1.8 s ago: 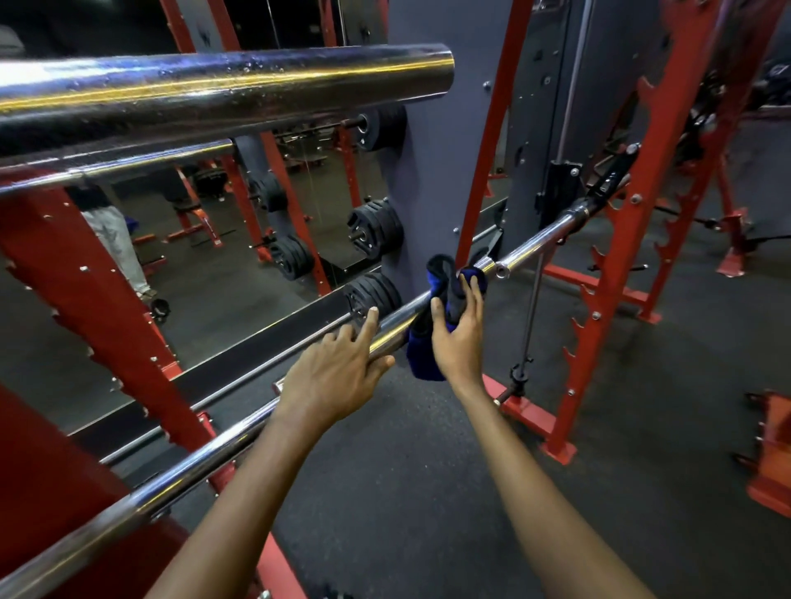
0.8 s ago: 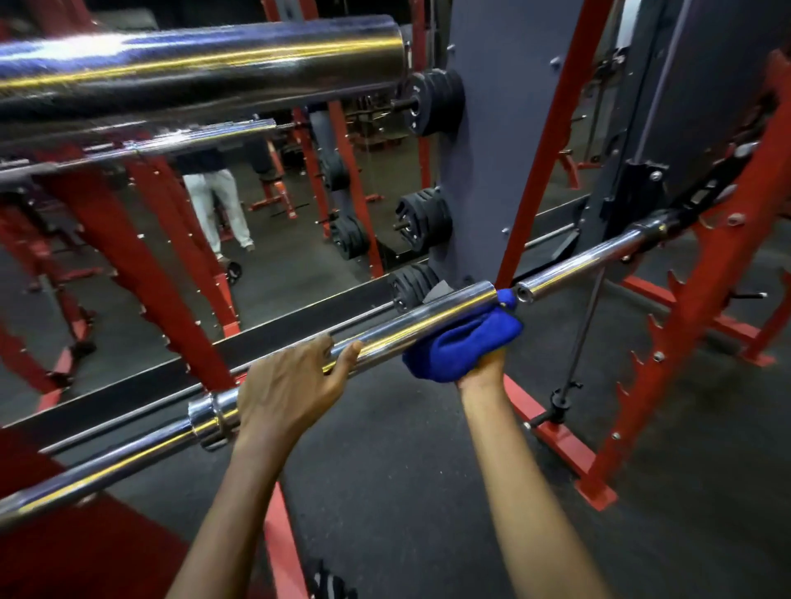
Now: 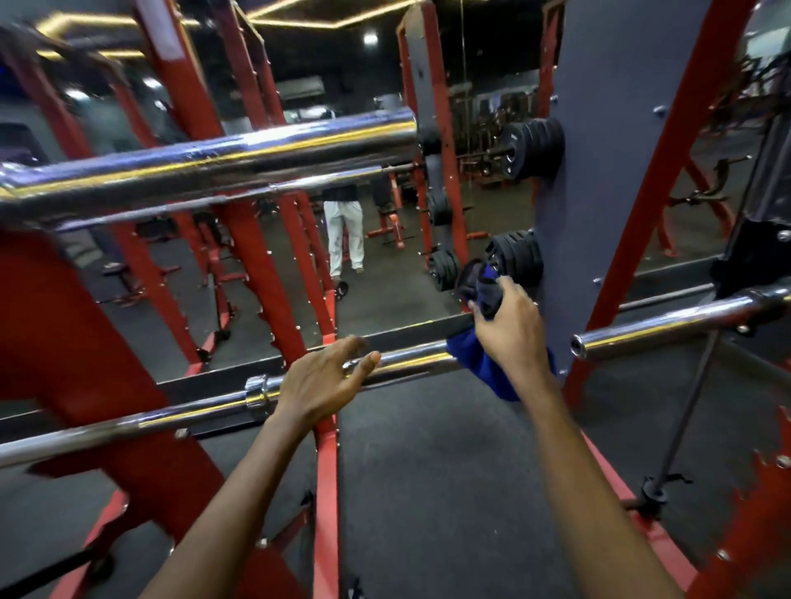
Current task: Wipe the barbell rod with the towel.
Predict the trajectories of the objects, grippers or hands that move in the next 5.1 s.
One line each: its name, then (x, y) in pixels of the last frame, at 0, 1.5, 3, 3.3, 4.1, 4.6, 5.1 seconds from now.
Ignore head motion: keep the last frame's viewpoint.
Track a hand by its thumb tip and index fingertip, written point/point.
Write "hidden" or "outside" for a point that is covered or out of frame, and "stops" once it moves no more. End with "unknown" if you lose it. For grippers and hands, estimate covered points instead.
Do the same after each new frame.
blue and black towel: (489, 331) (352, 167) (398, 217) (369, 138) (317, 156) (266, 166) (199, 176)
left hand: (373, 348)/(364, 341) (206, 197)/(173, 141) (207, 200)/(177, 145) (195, 202)/(173, 137) (101, 217)/(85, 160) (57, 225)/(48, 158) (55, 221)/(35, 164)
right hand: (471, 300)/(488, 293) (345, 86)/(369, 55) (427, 180)/(403, 167) (343, 161)/(352, 125) (279, 107)/(306, 92) (224, 121)/(248, 97) (191, 194)/(219, 143)

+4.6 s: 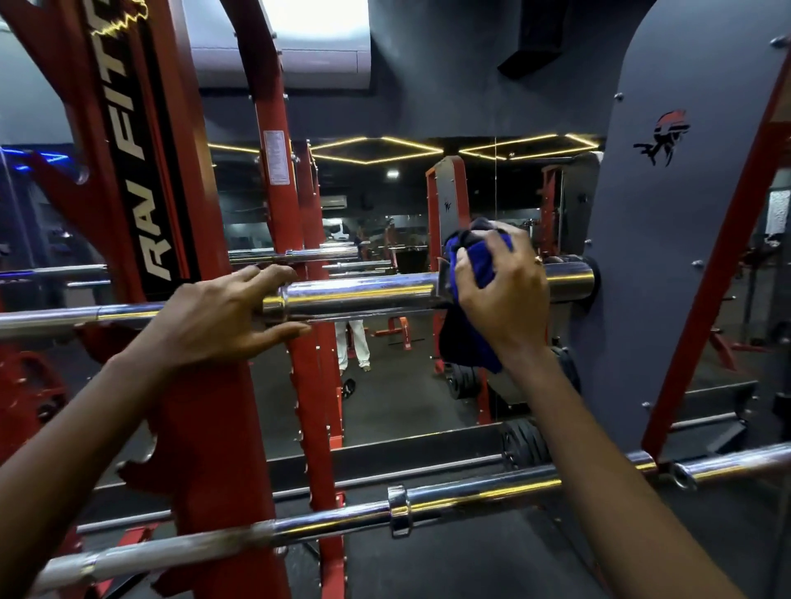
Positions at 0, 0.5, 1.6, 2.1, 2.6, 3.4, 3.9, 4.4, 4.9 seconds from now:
blue and black towel: (476, 294) (429, 299) (388, 316) (371, 300) (305, 308) (335, 354) (344, 404) (274, 298) (207, 310)
left hand: (307, 328)/(294, 271) (303, 324)/(285, 275) (269, 319)/(261, 265) (222, 331)/(230, 285) (227, 364)/(239, 286) (213, 370)/(237, 283) (210, 359)/(224, 281) (61, 354)/(82, 292) (4, 345)/(22, 303)
right hand: (456, 259)/(467, 243) (416, 312)/(457, 277) (382, 304)/(412, 276) (352, 276)/(374, 251) (299, 325)/(313, 278) (391, 336)/(363, 324) (369, 360)/(359, 360) (238, 305)/(265, 265) (178, 297)/(206, 262)

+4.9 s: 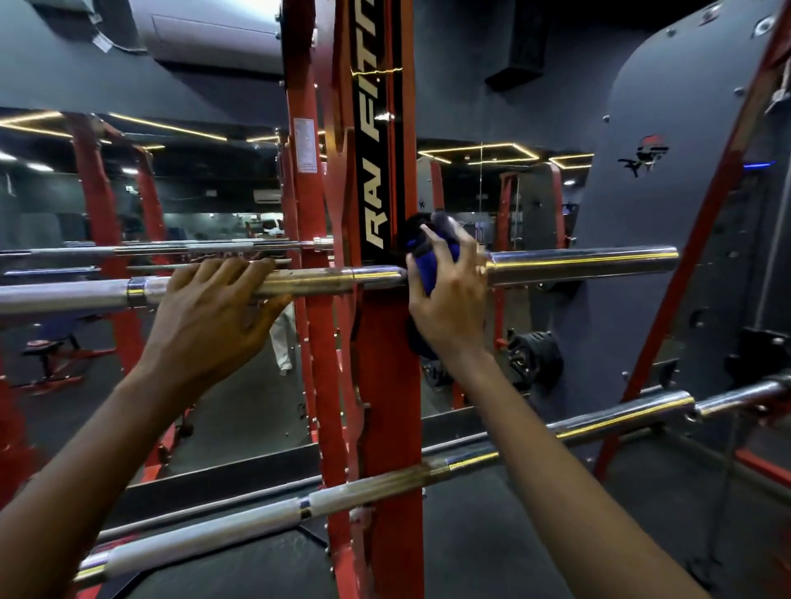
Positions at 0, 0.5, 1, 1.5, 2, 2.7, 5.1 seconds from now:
blue and black towel: (435, 272) (440, 360) (424, 335) (418, 291) (334, 310) (298, 309) (172, 363)
left hand: (282, 298)/(266, 263) (278, 297)/(261, 272) (279, 298)/(264, 272) (210, 299)/(203, 266) (186, 299)/(169, 284) (149, 299)/(146, 273) outside
right hand: (414, 260)/(430, 232) (447, 328)/(458, 319) (421, 293)/(435, 272) (380, 263)/(390, 252) (265, 300)/(275, 254) (226, 326)/(216, 257) (165, 298)/(232, 282)

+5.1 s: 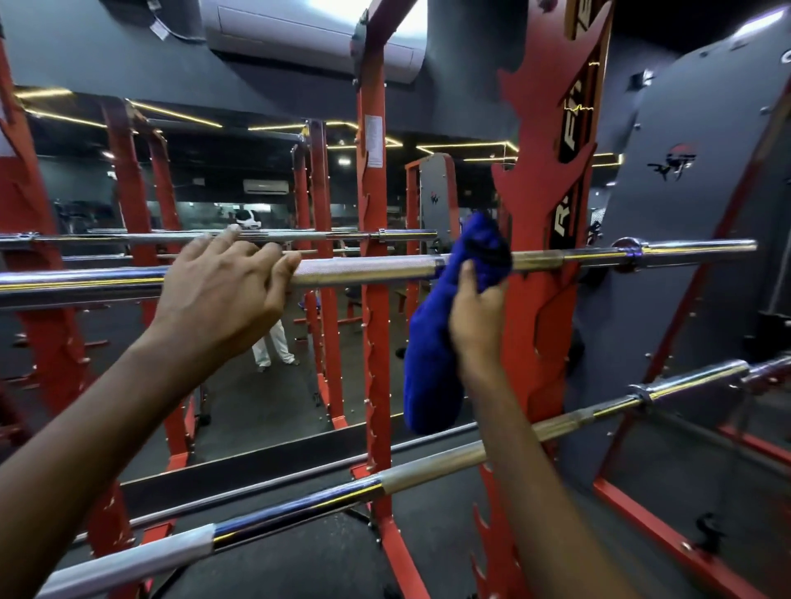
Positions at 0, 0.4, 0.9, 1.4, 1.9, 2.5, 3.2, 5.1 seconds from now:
blue and black towel: (451, 321) (428, 305) (415, 301) (394, 310) (378, 317) (304, 312) (197, 314) (4, 348)
left hand: (286, 259)/(268, 268) (277, 278)/(270, 253) (225, 273)/(220, 259) (235, 288)/(210, 258) (227, 288)/(206, 259) (115, 298)/(106, 273) outside outside
right hand: (462, 270)/(496, 259) (378, 243)/(416, 204) (381, 263)/(388, 237) (354, 273)/(364, 238) (341, 278)/(357, 240) (345, 269)/(323, 269) (135, 288)/(171, 258) outside

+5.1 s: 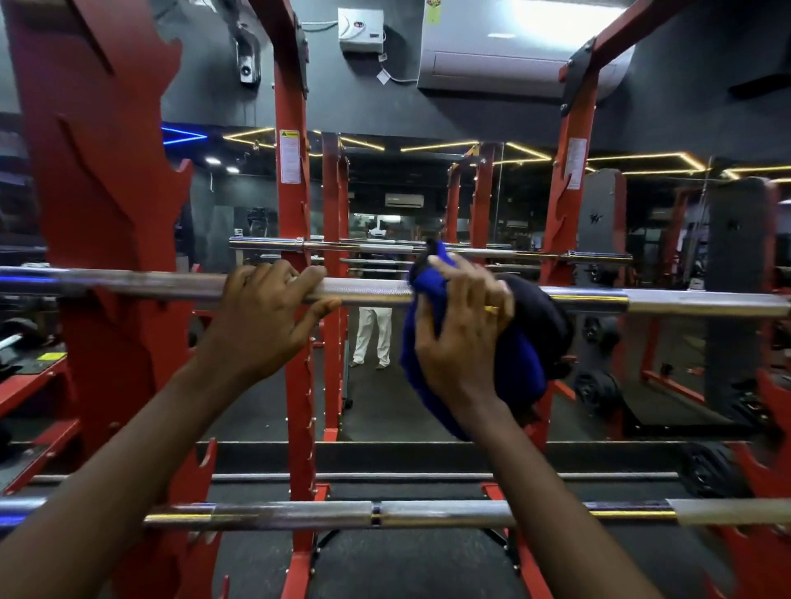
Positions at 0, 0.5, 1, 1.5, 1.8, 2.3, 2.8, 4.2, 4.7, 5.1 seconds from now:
blue and black towel: (484, 336) (510, 338) (459, 360) (408, 339) (405, 332) (266, 336) (223, 335) (203, 327) (2, 325) outside
left hand: (330, 299)/(315, 277) (316, 300)/(302, 279) (307, 300)/(310, 271) (225, 304)/(238, 263) (206, 302)/(214, 262) (117, 308)/(105, 261) (59, 293)/(74, 265) (1, 298)/(33, 255) outside outside
right hand: (425, 303)/(436, 265) (546, 321)/(546, 316) (491, 306)/(506, 314) (348, 286)/(377, 236) (360, 257)/(384, 252) (223, 292)/(247, 253) (164, 281)/(195, 256) (196, 292)/(214, 293) (0, 294)/(13, 221) outside

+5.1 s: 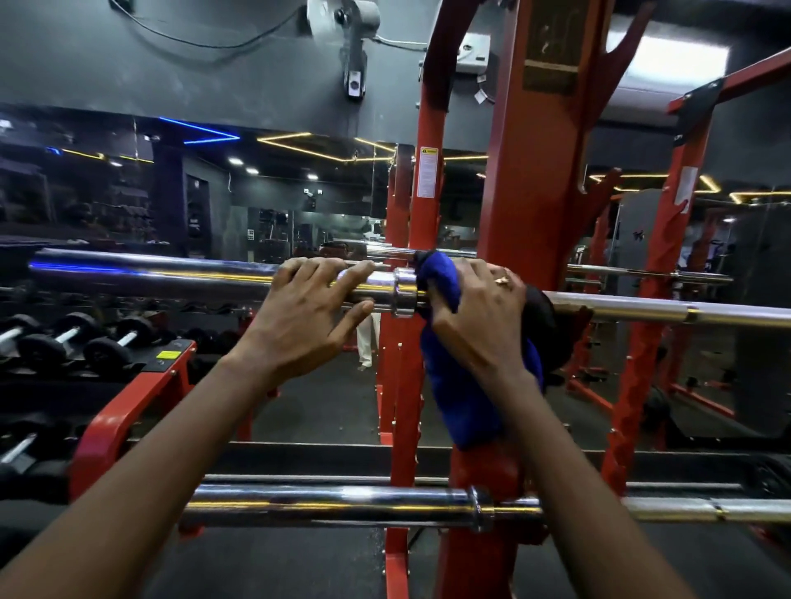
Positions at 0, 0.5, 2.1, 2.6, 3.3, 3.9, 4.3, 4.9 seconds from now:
blue and black towel: (482, 343) (476, 334) (305, 361) (314, 328) (254, 322) (152, 322) (188, 325) (101, 335)
left hand: (365, 304)/(363, 261) (358, 297)/(359, 261) (166, 263)/(176, 267) (123, 253)/(134, 263) (88, 244)/(122, 251) (50, 251)/(99, 238) (40, 247)/(97, 231) (55, 261)/(90, 232)
right hand: (443, 284)/(457, 274) (444, 274)/(451, 265) (331, 298)/(346, 307) (268, 242)/(310, 262) (223, 248)/(262, 263) (126, 254)/(197, 251) (161, 246)/(236, 247) (144, 273)/(95, 263)

